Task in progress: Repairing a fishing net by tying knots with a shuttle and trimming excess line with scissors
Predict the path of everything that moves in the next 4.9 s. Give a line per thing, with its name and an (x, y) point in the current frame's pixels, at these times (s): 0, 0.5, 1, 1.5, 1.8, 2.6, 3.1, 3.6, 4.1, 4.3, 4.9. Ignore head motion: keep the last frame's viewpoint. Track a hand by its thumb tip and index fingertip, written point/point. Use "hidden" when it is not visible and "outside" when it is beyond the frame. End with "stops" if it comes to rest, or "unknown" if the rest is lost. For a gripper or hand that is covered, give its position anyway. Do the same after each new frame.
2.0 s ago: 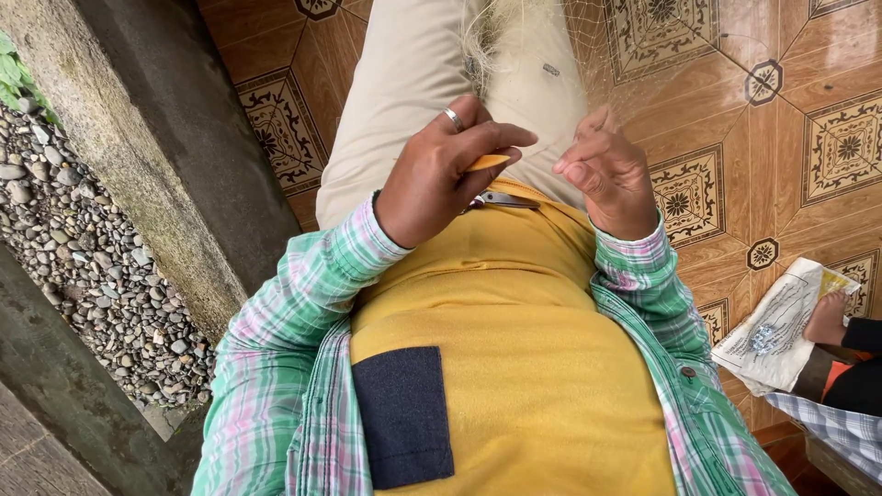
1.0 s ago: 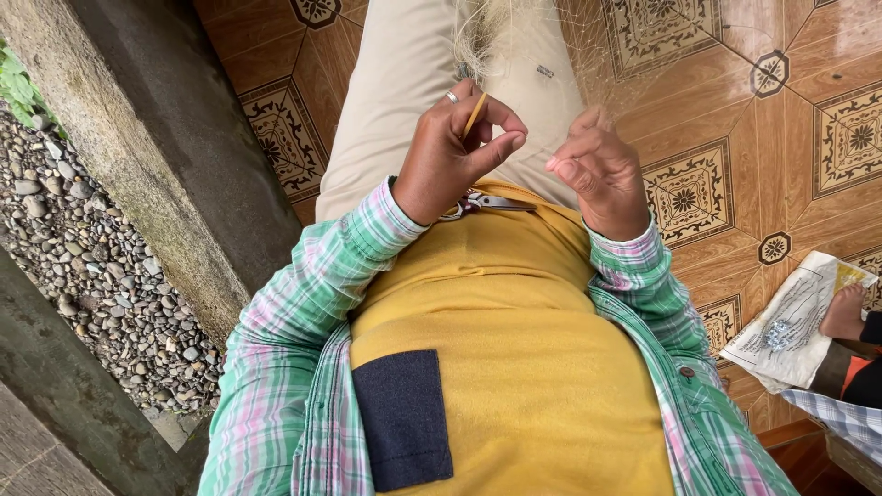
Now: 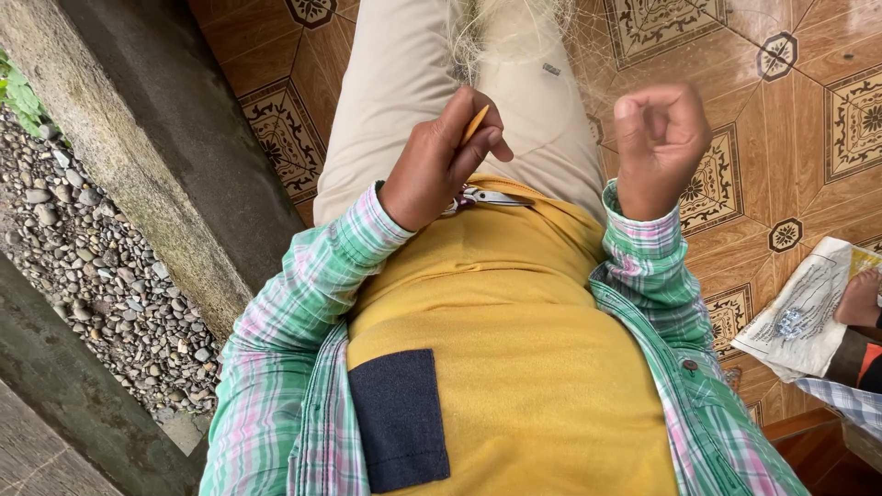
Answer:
yellow netting shuttle: (473, 125) (458, 134) (467, 153) (465, 159) (461, 174) (432, 152) (358, 174) (346, 184) (347, 174) (350, 170) (456, 207)
translucent fishing net: (499, 36) (475, 36) (475, 36) (477, 33) (481, 33) (476, 37) (470, 33) (485, 31) (491, 26) stops
left hand: (495, 130)/(488, 134) (483, 134)/(473, 140) (485, 150)/(482, 149) (483, 150)/(486, 151) (448, 167)/(491, 147) (480, 141)/(477, 146) (450, 181)/(450, 185) (481, 220)/(479, 174) (473, 227)/(480, 178) (476, 225)/(486, 182) (467, 213)/(484, 176)
right hand: (624, 95)/(629, 106) (564, 122)/(569, 104) (499, 149)/(492, 125) (519, 129)/(517, 127) (521, 130)/(485, 133) (492, 138)/(490, 133) (508, 111)/(506, 117) (560, 110)/(548, 121) (549, 175)/(552, 186) (550, 180)/(553, 193) (557, 170)/(562, 185)

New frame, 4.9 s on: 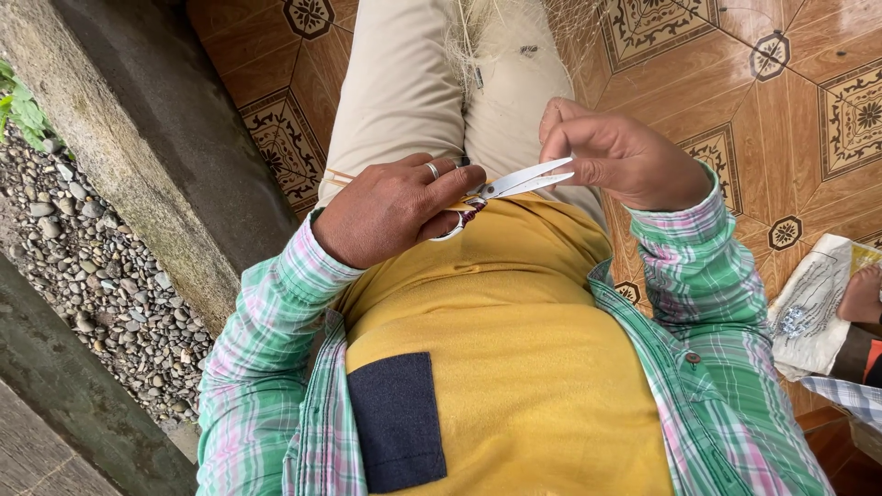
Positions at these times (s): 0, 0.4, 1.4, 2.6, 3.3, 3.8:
yellow netting shuttle: (455, 208) (456, 207) (449, 202) (474, 146) (447, 87) (412, 107)
metal scissors: (488, 192) (486, 190) (473, 187) (461, 207) stops
translucent fishing net: (487, 34) (488, 39) (486, 39) outside outside (495, 4)
left hand: (465, 214)/(482, 177) (459, 214)/(482, 174) (462, 218)/(474, 183) (489, 167)/(473, 145) (490, 93)/(488, 87) (451, 108)/(447, 111)
right hand: (553, 170)/(558, 184) (555, 169)/(560, 183) (550, 162)/(546, 177) (537, 122)/(532, 117) (541, 139)/(536, 125) (531, 72)/(558, 10)

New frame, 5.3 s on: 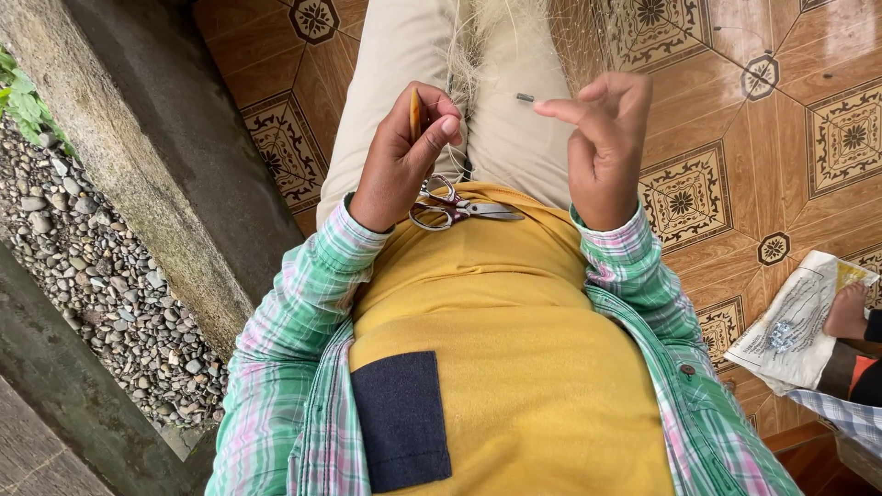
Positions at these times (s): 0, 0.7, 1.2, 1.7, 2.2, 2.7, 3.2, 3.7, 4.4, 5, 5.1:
yellow netting shuttle: (415, 117) (433, 111) (455, 127) (439, 170) (401, 113) (478, 99) (458, 107) (412, 92) (445, 101) (443, 92) (440, 91)
translucent fishing net: (499, 39) (478, 46) (483, 44) (483, 44) (483, 46) (475, 44) (477, 47) (472, 40) (471, 44) (482, 45) (487, 44)
left hand: (452, 117)/(451, 118) (461, 112)/(466, 115) (477, 140)/(476, 111) (473, 173)/(461, 176) (447, 101)/(471, 109) (516, 117)/(523, 84) (499, 116)/(494, 124) (462, 98)/(451, 106) (487, 116)/(476, 124) (490, 106)/(478, 115) (489, 104)/(477, 113)
right hand: (595, 129)/(540, 104) (552, 127)/(573, 144) (587, 118)/(612, 122) (590, 118)/(603, 109) (563, 129)/(575, 81) (568, 126)/(562, 123) (615, 89)/(613, 94) (627, 75)/(620, 82) (590, 103)/(553, 111) (554, 111)/(570, 95) (551, 109)/(572, 91)

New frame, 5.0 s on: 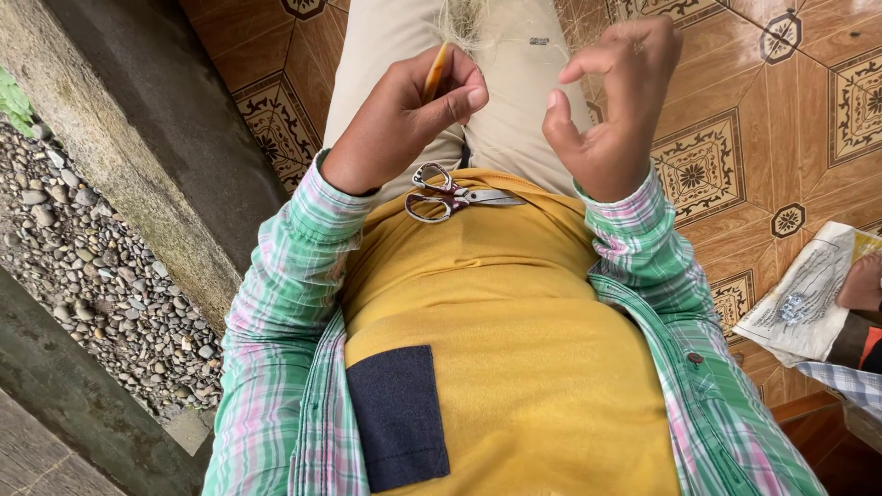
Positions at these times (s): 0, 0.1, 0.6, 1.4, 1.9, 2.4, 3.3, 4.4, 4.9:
yellow netting shuttle: (434, 76) (431, 76) (444, 87) (452, 116) (445, 114) (438, 117) (460, 157) (469, 113) (427, 118)
left hand: (485, 91)/(473, 101) (484, 88)/(472, 98) (498, 105)/(485, 115) (487, 110)/(497, 95) (492, 116)/(493, 116) (474, 112)/(483, 101) (556, 195)/(590, 184) (527, 110)/(527, 104) (476, 109)/(478, 122)
right hand: (556, 93)/(575, 75) (554, 91)/(577, 71) (518, 68)/(555, 61) (519, 130)/(599, 67) (519, 95)/(595, 58) (510, 143)/(594, 71) (658, 72)/(661, 78) (650, 79)/(659, 80) (645, 51)/(656, 49)

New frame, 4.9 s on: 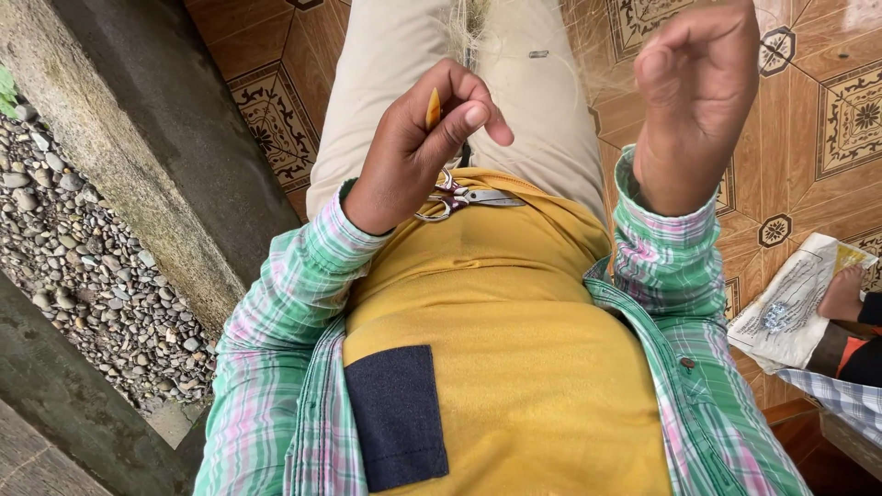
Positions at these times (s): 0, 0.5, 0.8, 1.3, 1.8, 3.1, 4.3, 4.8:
yellow netting shuttle: (433, 110) (432, 122) (438, 115) (464, 103) (475, 121) (433, 121) (470, 141) (457, 102)
left hand: (484, 103)/(484, 116) (474, 123)/(466, 135) (477, 116)/(465, 128) (500, 107)/(493, 119) (512, 127)/(505, 136) (496, 114)/(494, 106) (504, 126)/(500, 121) (505, 121)/(497, 119)
right hand: (657, 50)/(665, 50) (630, 114)/(661, 107) (595, 146)/(616, 152) (609, 97)/(573, 125) (611, 121)/(563, 103) (529, 137)/(530, 132) (508, 138)/(510, 120) (514, 123)/(517, 118)

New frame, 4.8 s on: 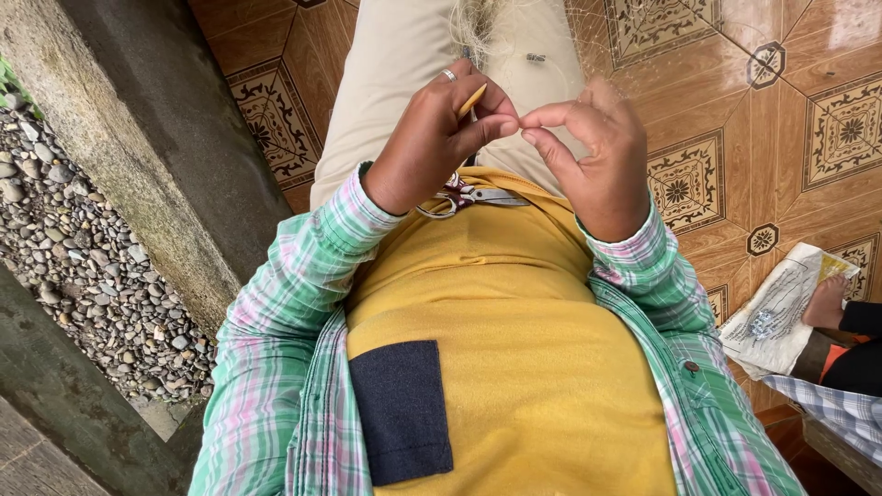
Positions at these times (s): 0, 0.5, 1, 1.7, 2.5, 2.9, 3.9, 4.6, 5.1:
yellow netting shuttle: (470, 102) (468, 111) (453, 139) (438, 150) (440, 204) (372, 174) (372, 168) (375, 171) (357, 176)
metal scissors: (469, 194) (469, 194) (469, 194) (469, 194) (482, 182) (507, 168) (507, 145) (506, 145) (489, 208)
translucent fishing net: (488, 30) (487, 29) (481, 30) (478, 34) outside outside stops
left hand: (516, 122)/(509, 120) (509, 118)/(506, 117) (498, 138)/(492, 129) (472, 149)/(466, 142) (474, 212)/(468, 179) (491, 212)/(488, 162) (484, 187)/(487, 151) (485, 192)/(490, 155) (463, 220)/(470, 190)
right hand: (525, 125)/(529, 120) (532, 123)/(545, 117) (493, 141)/(502, 122) (523, 116)/(525, 121) (576, 70)/(583, 75) (588, 75)/(589, 75) (576, 93)/(577, 92) (574, 91)/(579, 87) (595, 81)/(601, 64)

